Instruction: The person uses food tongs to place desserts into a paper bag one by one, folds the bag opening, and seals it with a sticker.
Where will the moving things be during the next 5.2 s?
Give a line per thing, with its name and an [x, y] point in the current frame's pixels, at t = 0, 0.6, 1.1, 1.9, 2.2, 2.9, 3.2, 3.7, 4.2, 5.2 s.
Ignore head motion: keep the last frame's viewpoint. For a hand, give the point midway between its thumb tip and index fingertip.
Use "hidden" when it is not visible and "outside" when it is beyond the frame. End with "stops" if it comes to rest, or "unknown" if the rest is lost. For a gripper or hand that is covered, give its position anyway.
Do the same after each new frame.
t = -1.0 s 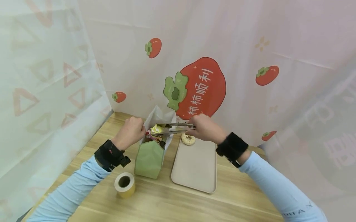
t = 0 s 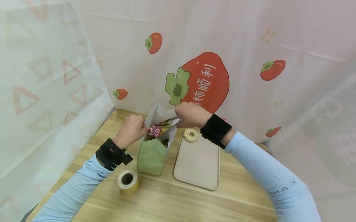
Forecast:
metal food tongs: [172, 124] [199, 117] [216, 125] [210, 145] [205, 143] [209, 146] [216, 144] [215, 134] [192, 124] [167, 121]
cream-colored donut: [191, 135] [191, 135] [191, 135] [191, 135] [191, 135] [193, 136] [197, 129] [188, 116] [162, 121] [161, 139]
right hand: [176, 125] [207, 127] [225, 141] [214, 154] [208, 153] [211, 157] [219, 156] [223, 149] [207, 139] [175, 121]

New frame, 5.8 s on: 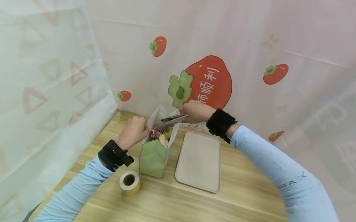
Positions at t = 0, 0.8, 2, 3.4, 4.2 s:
metal food tongs: [177, 118] [205, 122] [214, 164] [212, 169] [212, 169]
left hand: [141, 129] [141, 129] [138, 124] [144, 129] [149, 133]
right hand: [183, 121] [216, 137] [211, 177] [217, 137] [161, 113]

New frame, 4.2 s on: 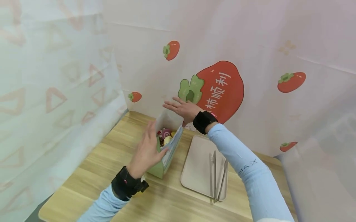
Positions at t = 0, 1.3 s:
landscape-print paper bag: [166, 146] [174, 139]
right hand: [170, 116] [187, 117]

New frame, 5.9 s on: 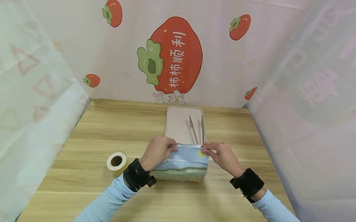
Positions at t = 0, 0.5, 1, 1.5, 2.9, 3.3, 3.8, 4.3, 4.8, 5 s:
landscape-print paper bag: [180, 163] [179, 165] [179, 166] [178, 164] [181, 163] [180, 162] [170, 164] stops
roll of yellow stickers: [117, 163] [117, 163] [117, 163] [117, 163] [117, 163] [117, 163] [117, 163] [114, 159] [109, 161] [104, 163]
left hand: [176, 149] [175, 151] [179, 151] [169, 149] [155, 150] [151, 148] [114, 149] [115, 164] [108, 168] [104, 169]
right hand: [199, 151] [200, 153] [193, 153] [193, 153] [199, 155] [200, 156] [187, 141] [127, 140] [103, 139] [103, 139]

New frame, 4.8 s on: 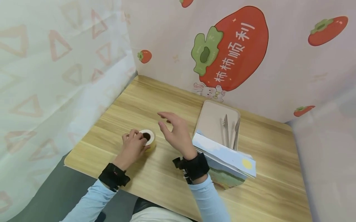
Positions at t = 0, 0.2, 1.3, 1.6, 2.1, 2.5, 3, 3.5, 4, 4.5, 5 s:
roll of yellow stickers: [147, 140] [143, 140] [133, 138] stops
left hand: [145, 146] [141, 146] [134, 144] stops
right hand: [156, 118] [153, 118] [136, 135] stops

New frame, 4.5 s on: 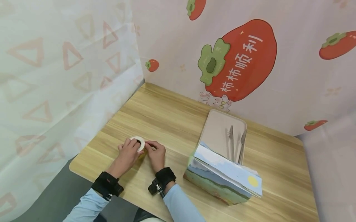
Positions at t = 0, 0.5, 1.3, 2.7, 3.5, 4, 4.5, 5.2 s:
roll of yellow stickers: [137, 146] [137, 145] [135, 147] [136, 146] [138, 151] [139, 156] stops
yellow sticker: hidden hidden hidden [160, 143] [155, 136] [158, 133] [159, 135] [200, 150]
left hand: [138, 151] [138, 150] [138, 151] [138, 150] [150, 140] [152, 135] [155, 135] [186, 139]
right hand: [141, 143] [141, 143] [141, 143] [164, 142] [157, 136] [158, 133] [156, 130] [199, 141]

